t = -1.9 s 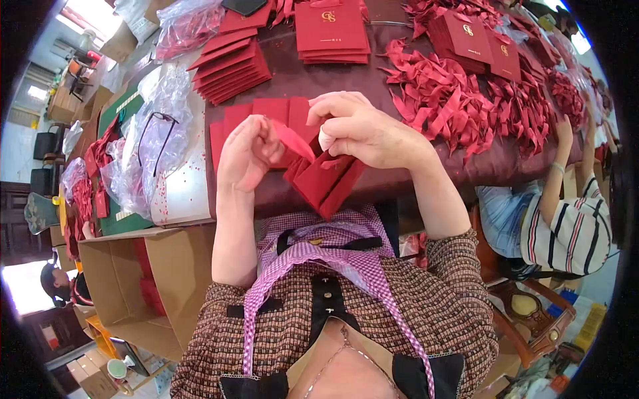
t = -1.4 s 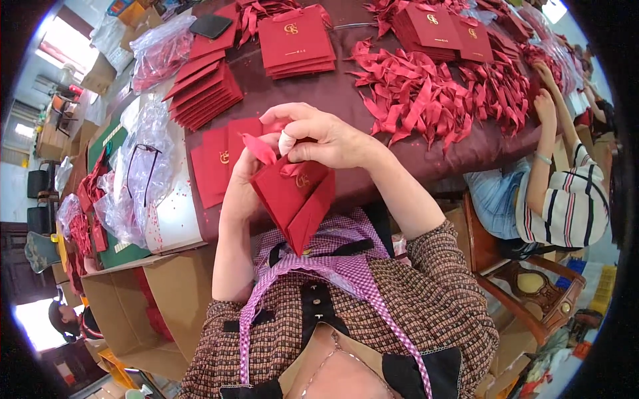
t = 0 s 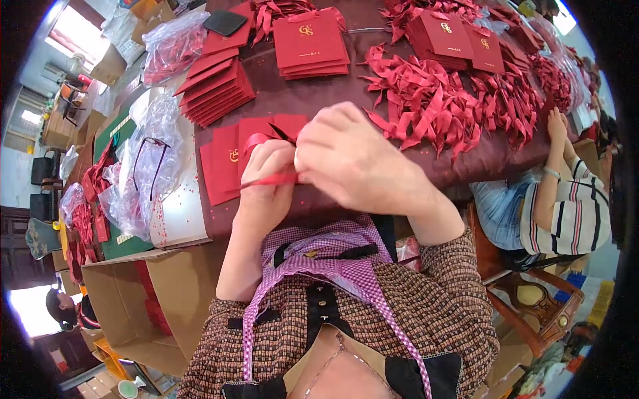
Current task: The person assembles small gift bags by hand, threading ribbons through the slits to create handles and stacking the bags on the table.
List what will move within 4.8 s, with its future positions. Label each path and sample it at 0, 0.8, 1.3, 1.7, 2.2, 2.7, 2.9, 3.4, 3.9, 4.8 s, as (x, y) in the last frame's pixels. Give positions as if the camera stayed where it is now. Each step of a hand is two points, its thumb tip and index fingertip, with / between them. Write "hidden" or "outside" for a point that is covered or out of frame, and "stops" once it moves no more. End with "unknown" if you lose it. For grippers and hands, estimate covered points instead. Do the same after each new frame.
red paper gift bag with gold logo: (272, 180) (293, 155) (310, 135) (314, 146) (307, 155) (306, 161) (305, 167) (308, 167) (307, 167) (303, 172)
red satin ribbon: (257, 141) (230, 113) (263, 132) (251, 126) (263, 127) (268, 128) (267, 129) (264, 129) (264, 129) (260, 132)
red satin ribbon: hidden hidden (373, 89) (370, 97) (370, 137) (371, 138) (370, 144) (297, 137) (297, 138) (371, 159)
left hand: (293, 167)/(296, 156) (243, 142)/(249, 141) (270, 142)/(272, 143) (273, 147)/(276, 133) (281, 155)/(278, 135) (284, 157)/(282, 136) (282, 159)/(282, 135) (283, 159)/(283, 138) (286, 159)/(286, 135) (281, 164)/(282, 137)
right hand: (310, 181)/(311, 166) (366, 110)/(376, 104) (366, 84)/(366, 77) (360, 93)/(359, 85) (303, 137)/(306, 131) (301, 135)/(306, 131) (297, 140)/(304, 136) (302, 136)/(306, 136) (303, 139)/(309, 137) (296, 145)/(303, 141)

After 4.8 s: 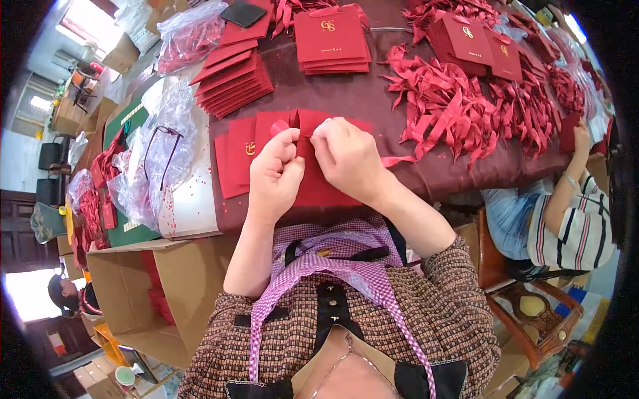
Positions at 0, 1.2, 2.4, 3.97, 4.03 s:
red paper gift bag with gold logo: (321, 170) (330, 175) (322, 154) (326, 134) (327, 134)
red satin ribbon: (391, 161) (312, 148) (333, 129) (318, 123) (320, 121)
left hand: (299, 160)/(301, 133) (307, 153)/(310, 157) (287, 150)/(280, 149) (290, 153)/(290, 141) (292, 154)/(293, 141)
right hand: (316, 142)/(323, 138) (321, 151)/(305, 141) (363, 128)/(365, 114) (332, 165)/(328, 160) (325, 167)/(323, 162)

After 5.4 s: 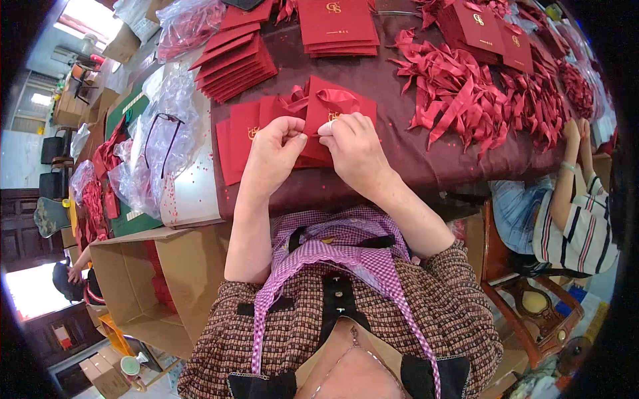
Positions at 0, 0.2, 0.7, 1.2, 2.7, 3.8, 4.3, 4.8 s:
red paper gift bag with gold logo: (339, 115) (340, 112) (339, 111) (325, 116) (322, 108) (344, 202) (342, 156) (312, 152)
red satin ribbon: (294, 100) (294, 99) (294, 98) (282, 100) (283, 101) (314, 118) (320, 88) (302, 93)
red satin ribbon: (337, 100) (338, 99) (338, 97) (323, 93) (313, 91) (336, 193) (323, 93) (297, 106)
left hand: (304, 137)/(305, 126) (304, 136)/(305, 127) (303, 136)/(304, 127) (298, 131)/(297, 122) (309, 142)/(310, 136) (317, 169)/(317, 166) (246, 117)/(254, 113) (284, 135)/(293, 125)
right hand: (325, 140)/(328, 135) (325, 139)/(329, 137) (327, 142)/(328, 138) (325, 131)/(332, 127) (325, 139)/(333, 136) (336, 167)/(338, 162) (357, 105)/(360, 103) (349, 127)/(339, 98)

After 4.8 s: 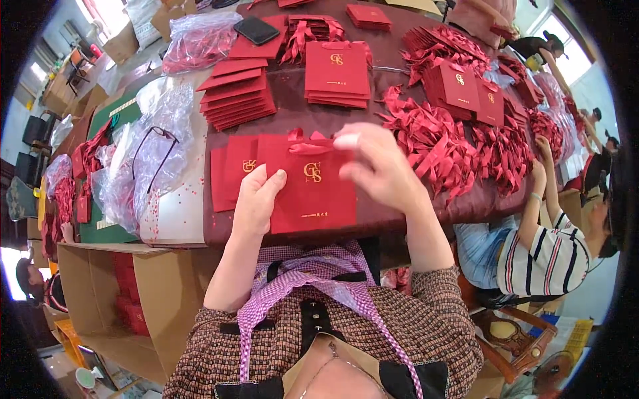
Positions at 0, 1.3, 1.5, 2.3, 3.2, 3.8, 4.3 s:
red paper gift bag with gold logo: (313, 190) (337, 62) (340, 68) stops
red paper gift bag with gold logo: (274, 154) (274, 154) (274, 154) (298, 174) (303, 198) (309, 202) (319, 206)
red satin ribbon: (312, 148) (334, 39) stops
red satin ribbon: hidden hidden (395, 124) (376, 140) (373, 155) (379, 163) (378, 167)
left hand: (282, 171)/(291, 162) (269, 164)/(252, 155) (279, 163)/(260, 150) (272, 158)/(265, 152) (284, 166)/(281, 155) (286, 169)/(285, 156) (289, 175)/(289, 161)
right hand: (344, 171)/(341, 145) (354, 80)/(354, 61) (387, 101)/(380, 98) (318, 156)/(318, 148) (296, 160)/(302, 159) (308, 163)/(311, 164) (307, 165)/(309, 165)

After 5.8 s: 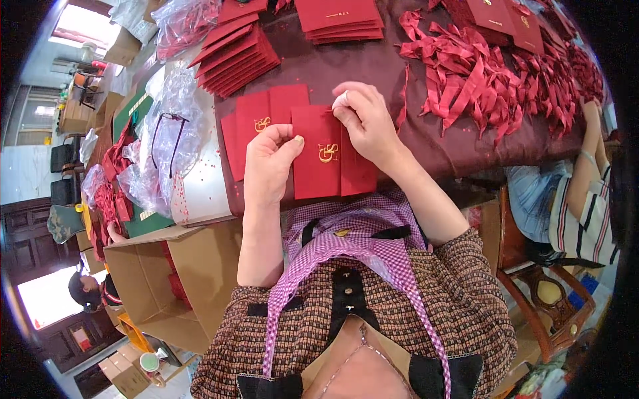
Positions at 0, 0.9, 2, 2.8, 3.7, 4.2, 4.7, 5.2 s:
red paper gift bag with gold logo: (334, 153) (329, 165) (344, 173) (342, 153) (319, 135) (329, 122) stops
red satin ribbon: (402, 108) (398, 116) (328, 142) (369, 138) (347, 106) (338, 100) (318, 99) (323, 97)
left hand: (302, 140)/(299, 127) (306, 132)/(303, 124) (299, 140)/(301, 140) (306, 138)/(300, 134) (283, 126)/(274, 135) (289, 129)/(291, 121) (296, 138)/(298, 119) (303, 151)/(304, 118)
right hand: (337, 110)/(340, 108) (319, 128)/(324, 124) (320, 132)/(308, 126) (328, 101)/(321, 97) (415, 115)/(405, 107) (375, 122)/(371, 112) (323, 150)/(323, 141) (324, 141)/(325, 136)

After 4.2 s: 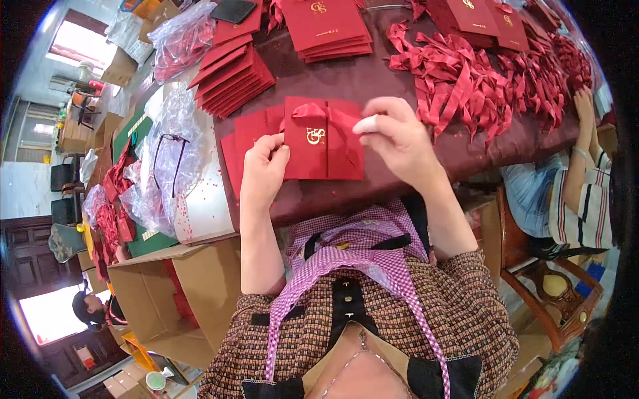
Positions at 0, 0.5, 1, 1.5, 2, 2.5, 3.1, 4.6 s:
red paper gift bag with gold logo: (324, 139) (327, 139) (327, 139) (339, 128) (341, 130) (350, 197) (340, 177) (354, 138)
red satin ribbon: (332, 117) (313, 117) (318, 114) (330, 113) (332, 113) (324, 154) (307, 130) hidden
left hand: (287, 147)/(288, 139) (294, 155)/(295, 137) (302, 168)/(300, 136) (309, 163)/(312, 141) (311, 165)/(315, 158) (320, 179)/(325, 178) (317, 172)/(323, 154) (318, 113)/(303, 109)
right hand: (369, 136)/(363, 127) (320, 165)/(319, 157) (321, 157)/(321, 152) (321, 159)/(323, 157) (332, 161)/(332, 159) (350, 170)/(344, 168) (335, 142)/(333, 134) (378, 177)/(361, 143)

